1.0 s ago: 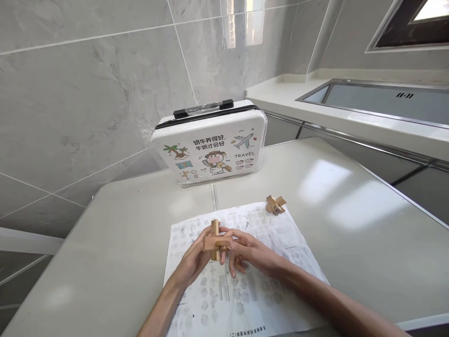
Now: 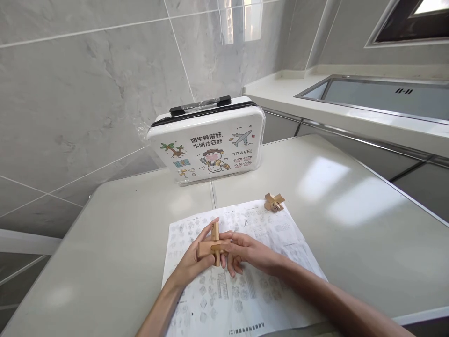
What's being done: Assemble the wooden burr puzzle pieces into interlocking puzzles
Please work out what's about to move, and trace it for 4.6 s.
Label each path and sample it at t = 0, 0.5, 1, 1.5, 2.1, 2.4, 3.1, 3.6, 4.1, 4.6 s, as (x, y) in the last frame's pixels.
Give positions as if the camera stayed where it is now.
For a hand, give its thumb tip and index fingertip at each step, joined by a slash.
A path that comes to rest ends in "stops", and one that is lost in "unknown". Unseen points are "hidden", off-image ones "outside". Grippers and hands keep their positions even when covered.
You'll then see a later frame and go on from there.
cross-shaped wooden puzzle of flat slotted pieces: (215, 245) (215, 248) (226, 217) (251, 200) stops
right hand: (221, 244)/(213, 246) (222, 244)/(212, 249) (233, 223)/(232, 232) (248, 206)/(247, 207) (241, 211)/(243, 217) (237, 219)/(241, 224) (234, 221)/(244, 229) (231, 225)/(246, 231) (239, 221)/(250, 230) (266, 199)/(270, 219)

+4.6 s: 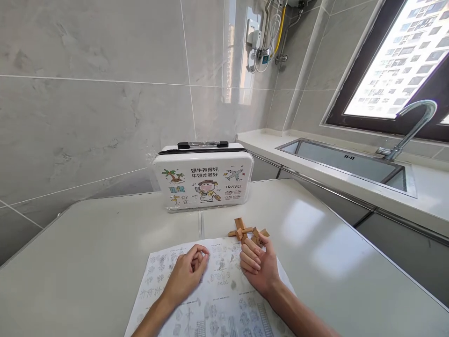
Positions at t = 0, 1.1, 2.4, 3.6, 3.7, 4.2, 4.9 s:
small wooden burr puzzle of notched blocks: (260, 236) (249, 247) (215, 277) (213, 268) (214, 260) (216, 258) (211, 259)
left hand: (209, 255)/(209, 260) (214, 266)/(215, 269) (221, 310)/(220, 265) (220, 281)/(214, 257) (215, 273)/(209, 252) (216, 273)/(213, 264) (203, 261)/(201, 271)
right hand: (257, 233)/(260, 255) (242, 256)/(247, 277) (217, 288)/(223, 295) (224, 269)/(221, 264) (226, 264)/(224, 260) (227, 261)/(227, 258) (223, 273)/(222, 272)

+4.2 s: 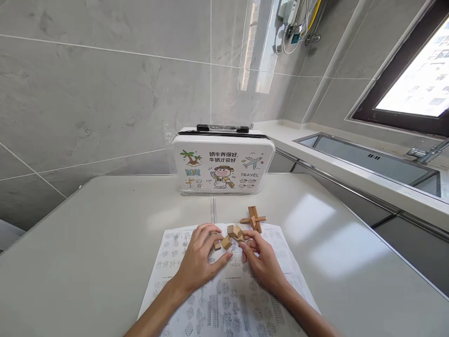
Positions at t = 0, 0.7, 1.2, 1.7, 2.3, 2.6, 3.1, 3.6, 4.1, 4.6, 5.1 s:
small wooden burr puzzle of notched blocks: (229, 238) (225, 237) (219, 236) (226, 241) (224, 243) (223, 244) (204, 240) (169, 236) (167, 232) stops
left hand: (229, 251)/(226, 243) (217, 239)/(215, 248) (206, 235)/(200, 245) (219, 254)/(212, 249) (228, 257)/(225, 231) (231, 260)/(228, 229) (213, 245)/(214, 227) (181, 242)/(182, 225) (233, 261)/(231, 266) (230, 264)/(229, 270) (231, 263)/(230, 269)
right hand: (241, 242)/(239, 240) (238, 252)/(235, 251) (240, 245)/(242, 248) (240, 246)/(246, 250) (236, 252)/(234, 247) (235, 258)/(229, 249) (238, 257)/(230, 248) (237, 257)/(230, 251) (240, 255)/(232, 254) (238, 252)/(232, 255) (238, 251)/(233, 254)

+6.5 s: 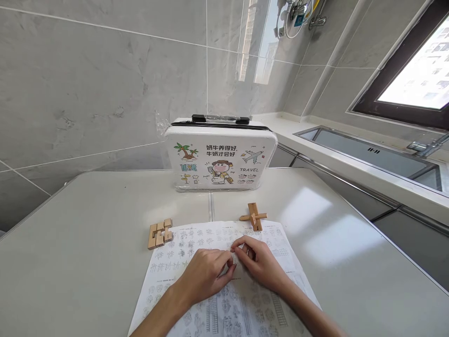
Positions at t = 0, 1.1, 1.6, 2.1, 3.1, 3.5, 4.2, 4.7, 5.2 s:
cross-shaped wooden puzzle of flat slotted pieces: (254, 216) (253, 215) (233, 248) (231, 257) (229, 252) stops
left hand: (229, 264)/(228, 271) (231, 261)/(229, 268) (218, 253)/(226, 227) (236, 295)/(233, 238) (243, 277)/(228, 240) (240, 279)/(227, 239) (239, 276)/(225, 233) (243, 282)/(226, 235) (241, 281)/(227, 235)
right hand: (235, 248)/(233, 253) (253, 223)/(252, 233) (241, 266)/(245, 283) (240, 261)/(243, 277) (238, 244)/(234, 247) (239, 245)/(235, 250) (242, 249)/(237, 245) (242, 250)/(239, 252) (242, 248)/(239, 251)

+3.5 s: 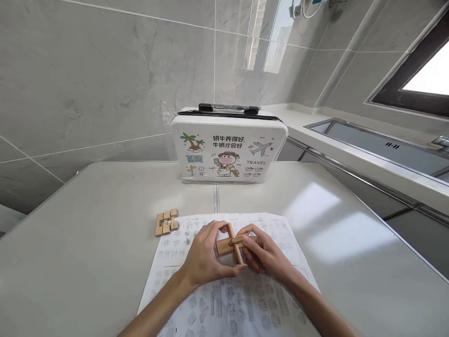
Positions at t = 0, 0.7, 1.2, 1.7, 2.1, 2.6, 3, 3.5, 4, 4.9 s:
cross-shaped wooden puzzle of flat slotted pieces: (232, 243) (229, 240) (233, 243) (231, 242) (230, 244) (234, 249) (227, 237) (226, 234) (227, 236) (229, 240)
left hand: (244, 268)/(231, 229) (243, 265)/(229, 223) (246, 270)/(231, 225) (245, 269)/(231, 226) (243, 266)/(230, 226) (239, 259)/(235, 228) (235, 248)/(221, 217) (234, 246)/(217, 213) (238, 252)/(221, 216) (238, 256)/(235, 226)
right hand: (243, 235)/(239, 240) (246, 239)/(241, 235) (246, 240)/(243, 242) (246, 239)/(243, 241) (245, 241)/(242, 244) (241, 259)/(237, 227) (247, 240)/(249, 218) (236, 252)/(234, 227) (244, 239)/(238, 227) (241, 249)/(240, 251)

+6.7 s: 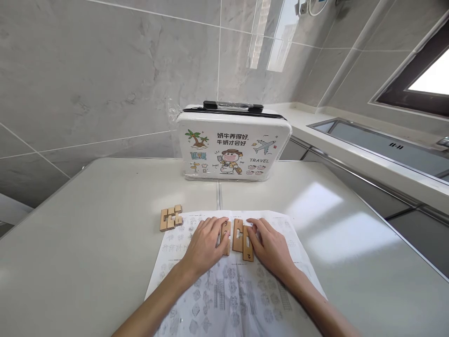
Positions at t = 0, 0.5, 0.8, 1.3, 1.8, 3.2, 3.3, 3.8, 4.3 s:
cross-shaped wooden puzzle of flat slotted pieces: (237, 239) (232, 244) (217, 236) (200, 225) (190, 226) stops
left hand: (228, 232)/(230, 221) (241, 263)/(239, 224) (218, 246)/(229, 225) (201, 232)/(209, 225) (234, 253)/(240, 246) (233, 248)/(241, 243) stops
right hand: (250, 228)/(246, 224) (242, 237)/(237, 231) (238, 248)/(230, 236) (240, 243)/(233, 237) stops

